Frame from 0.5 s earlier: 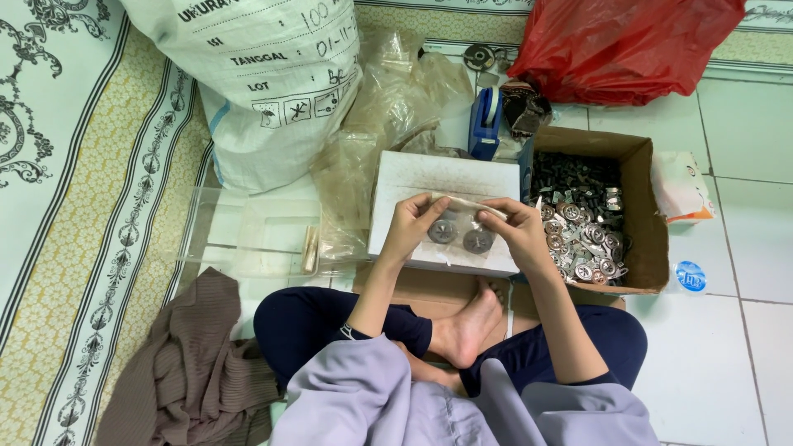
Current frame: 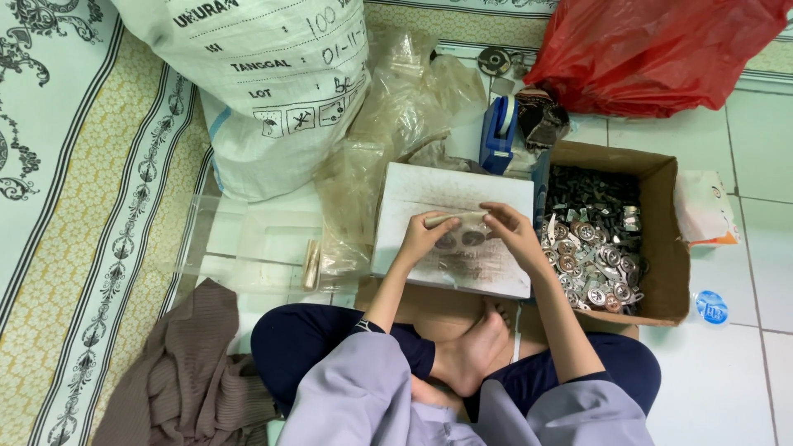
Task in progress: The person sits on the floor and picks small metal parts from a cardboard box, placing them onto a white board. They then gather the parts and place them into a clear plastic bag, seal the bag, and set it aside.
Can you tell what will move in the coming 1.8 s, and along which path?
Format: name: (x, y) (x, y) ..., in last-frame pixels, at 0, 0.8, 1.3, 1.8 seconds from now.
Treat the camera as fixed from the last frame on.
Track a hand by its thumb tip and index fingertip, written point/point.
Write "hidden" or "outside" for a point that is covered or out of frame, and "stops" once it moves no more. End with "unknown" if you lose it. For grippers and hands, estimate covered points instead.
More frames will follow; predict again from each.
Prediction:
small clear plastic bag of metal parts: (460, 232) (438, 215) stops
left hand: (464, 222)/(460, 220) (441, 210)/(439, 209) stops
right hand: (481, 217)/(478, 204) (503, 147)/(505, 153) (511, 154)/(511, 162) (500, 173)/(504, 181)

